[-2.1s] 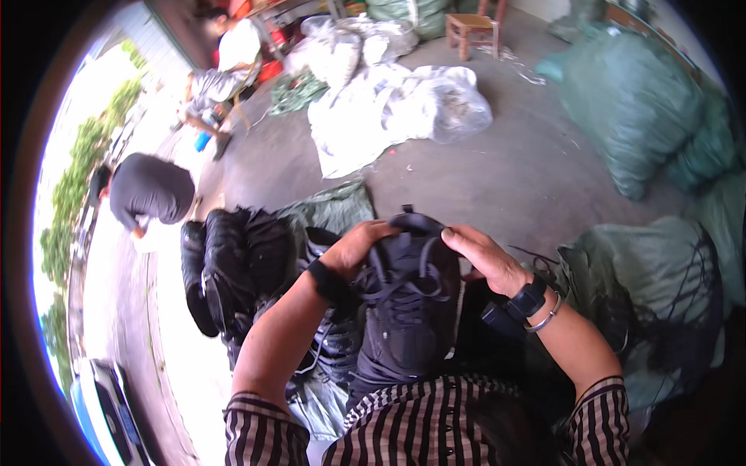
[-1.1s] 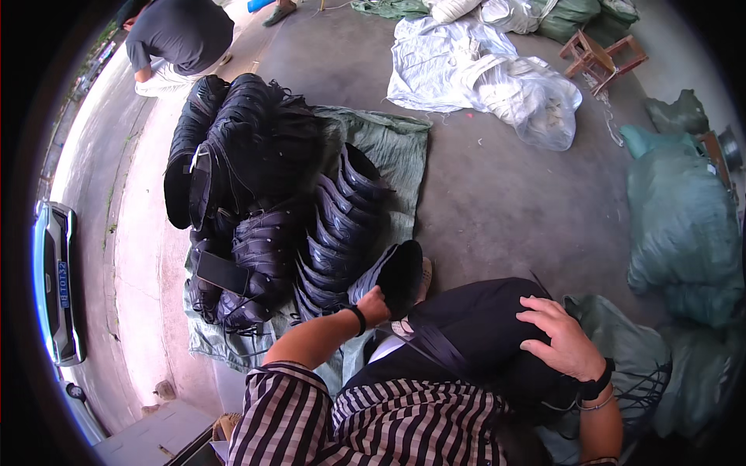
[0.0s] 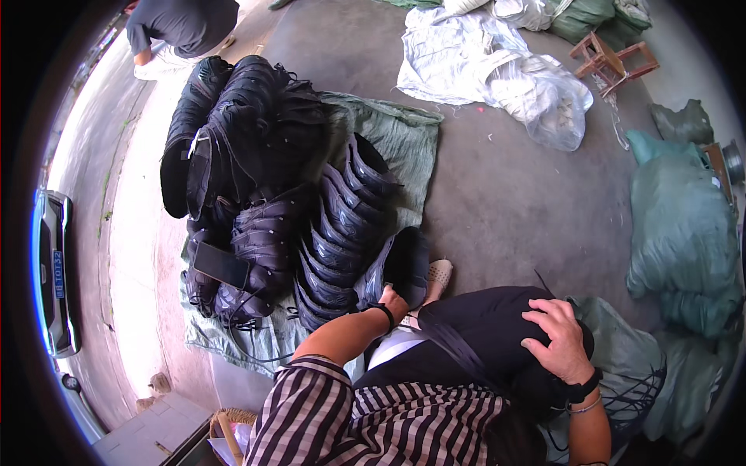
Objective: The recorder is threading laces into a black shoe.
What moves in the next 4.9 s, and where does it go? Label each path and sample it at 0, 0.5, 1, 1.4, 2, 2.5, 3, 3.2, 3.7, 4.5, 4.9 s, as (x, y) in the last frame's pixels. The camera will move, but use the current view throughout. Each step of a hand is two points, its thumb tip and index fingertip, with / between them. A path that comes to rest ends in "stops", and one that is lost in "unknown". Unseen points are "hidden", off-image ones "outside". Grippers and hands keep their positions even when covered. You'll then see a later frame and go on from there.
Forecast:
laced black shoe upper: (399, 268) (400, 265) (391, 272) (438, 283) (438, 283) (438, 283) hidden hidden hidden hidden hidden
stack of unlaced black shoe uppers: hidden hidden hidden hidden hidden hidden (510, 409) (510, 409) (512, 404) (574, 408) (591, 281)
left hand: (397, 313)/(391, 314) (394, 307)/(395, 302) (369, 331)/(369, 311) (417, 263)/(431, 240) (478, 359)/(515, 325) (484, 357)/(515, 334) (502, 322)/(508, 265) (492, 335)/(513, 264) (483, 339)/(483, 254) (494, 337)/(502, 257) unknown
right hand: (528, 344)/(530, 318) (528, 339)/(530, 318) (527, 333)/(530, 313) (520, 325)/(522, 302) (493, 386)/(492, 371) (479, 392)/(471, 378) (571, 405)/(571, 401) (517, 438)/(511, 435) (515, 404)/(519, 416) (557, 410)/(562, 399) (616, 344)/(606, 325)

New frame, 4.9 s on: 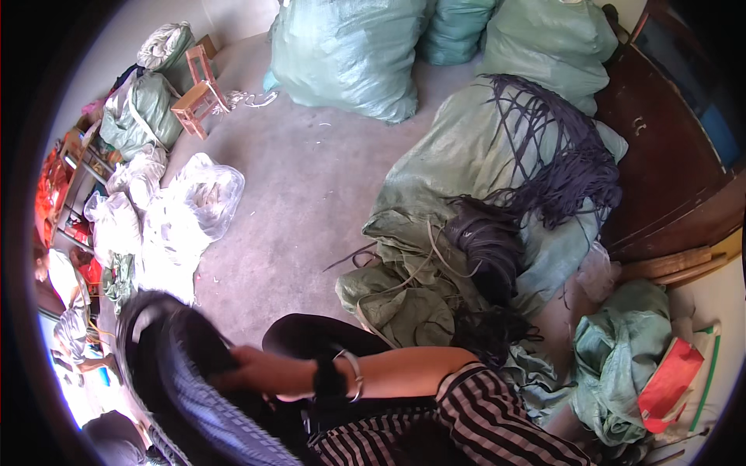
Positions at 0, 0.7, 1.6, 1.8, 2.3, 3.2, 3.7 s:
stack of unlaced black shoe uppers: (192, 379) hidden (249, 382) (247, 379) (254, 382) (259, 379) (262, 370)
white tie string: (441, 254) (441, 254) hidden hidden (379, 268) hidden hidden
right hand: (217, 383)/(210, 382) (290, 317)/(285, 311) (439, 265)/(440, 262) (445, 259)/(451, 258) (408, 259)/(416, 269) (249, 321)/(249, 312) (256, 319)/(254, 304)

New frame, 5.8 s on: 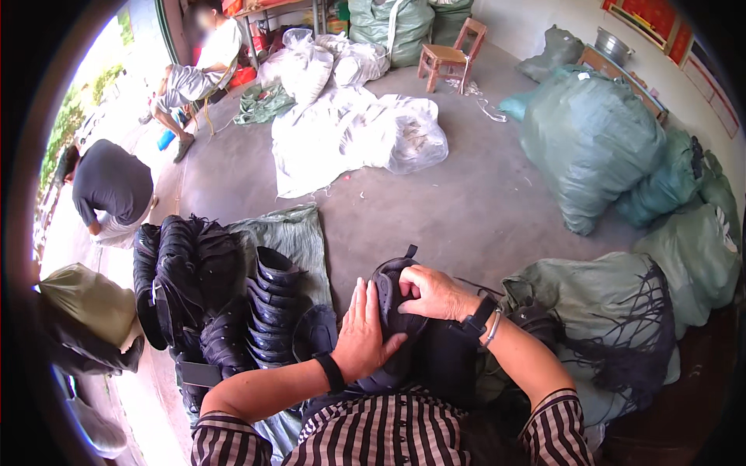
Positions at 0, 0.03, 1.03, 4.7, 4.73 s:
left hand: (398, 331)/(368, 281) (398, 336)/(368, 285) (396, 361)/(381, 308) (386, 366)/(388, 356) (387, 366)/(389, 355)
right hand: (401, 307)/(409, 290) (400, 307)/(408, 290) (389, 290)/(397, 291) (511, 348)/(502, 345) (517, 348)/(509, 345)

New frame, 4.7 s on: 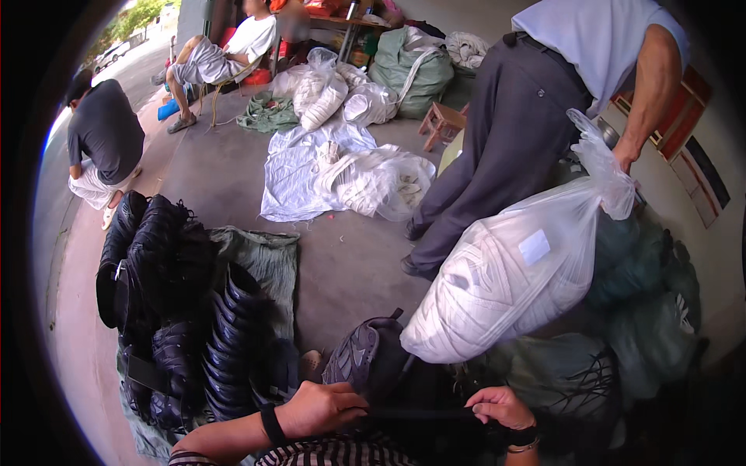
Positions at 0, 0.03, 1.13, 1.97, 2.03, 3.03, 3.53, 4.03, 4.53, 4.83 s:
stack of unlaced black shoe uppers: (366, 359) (366, 359) (366, 359) (366, 359) (366, 359) (366, 359) (365, 364) (359, 323) (360, 324) (377, 338)
black shoelace: (420, 414) (421, 414) (350, 388) (389, 401) (386, 399) (388, 401) (443, 369) (390, 335) (393, 333) (396, 335)
left hand: (362, 414)/(365, 405) (363, 413)/(365, 405) (310, 374)/(317, 376) (346, 399)/(345, 396) (346, 400)/(345, 396) (382, 403)/(386, 389) (378, 358)/(381, 317) (360, 308)/(362, 317) (354, 313)/(358, 319) (362, 391)/(383, 355)
right hand: (474, 409)/(466, 406) (479, 409)/(472, 407) (424, 405)/(419, 386) (442, 397)/(442, 383) (420, 397)/(421, 383) (405, 413)/(390, 401) (451, 373)/(445, 367) (395, 335)/(383, 333) (394, 337)/(382, 336) (400, 337)/(387, 338)

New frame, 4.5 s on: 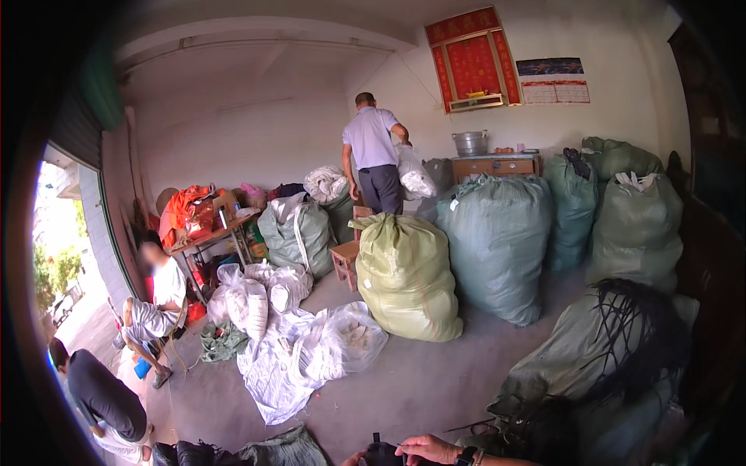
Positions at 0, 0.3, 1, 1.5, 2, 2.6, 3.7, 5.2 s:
stack of unlaced black shoe uppers: (380, 456) (381, 459) (382, 459) (383, 458) outside outside outside outside
left hand: (366, 452)/(377, 453) outside unknown
right hand: (401, 449)/(394, 454) (403, 447)/(397, 453) (403, 449)/(400, 456) (405, 450)/(398, 453) (406, 449)/(401, 454) (404, 450)/(399, 453) (410, 442)/(403, 447) (407, 464)/(403, 462)

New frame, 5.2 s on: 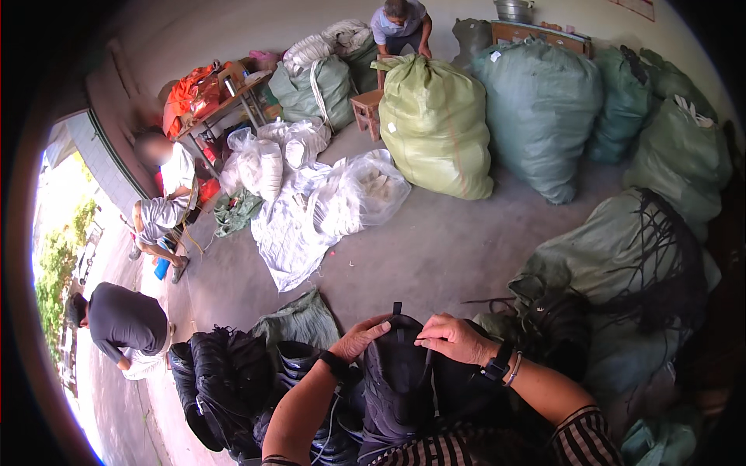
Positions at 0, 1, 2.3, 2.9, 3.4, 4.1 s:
stack of unlaced black shoe uppers: (397, 379) (400, 366) (407, 366) (407, 364) (407, 365) hidden
black shoelace: (420, 339) (394, 355) (429, 375) (425, 381) (427, 379) (432, 382)
left hand: (391, 323)/(399, 318) (408, 411)/(385, 368) (404, 431)/(405, 371) stops
right hand: (425, 343)/(420, 340) (404, 360)/(400, 358) (430, 379)/(436, 375) (427, 377)/(432, 377) (428, 385)/(430, 376) (434, 382)/(436, 376)

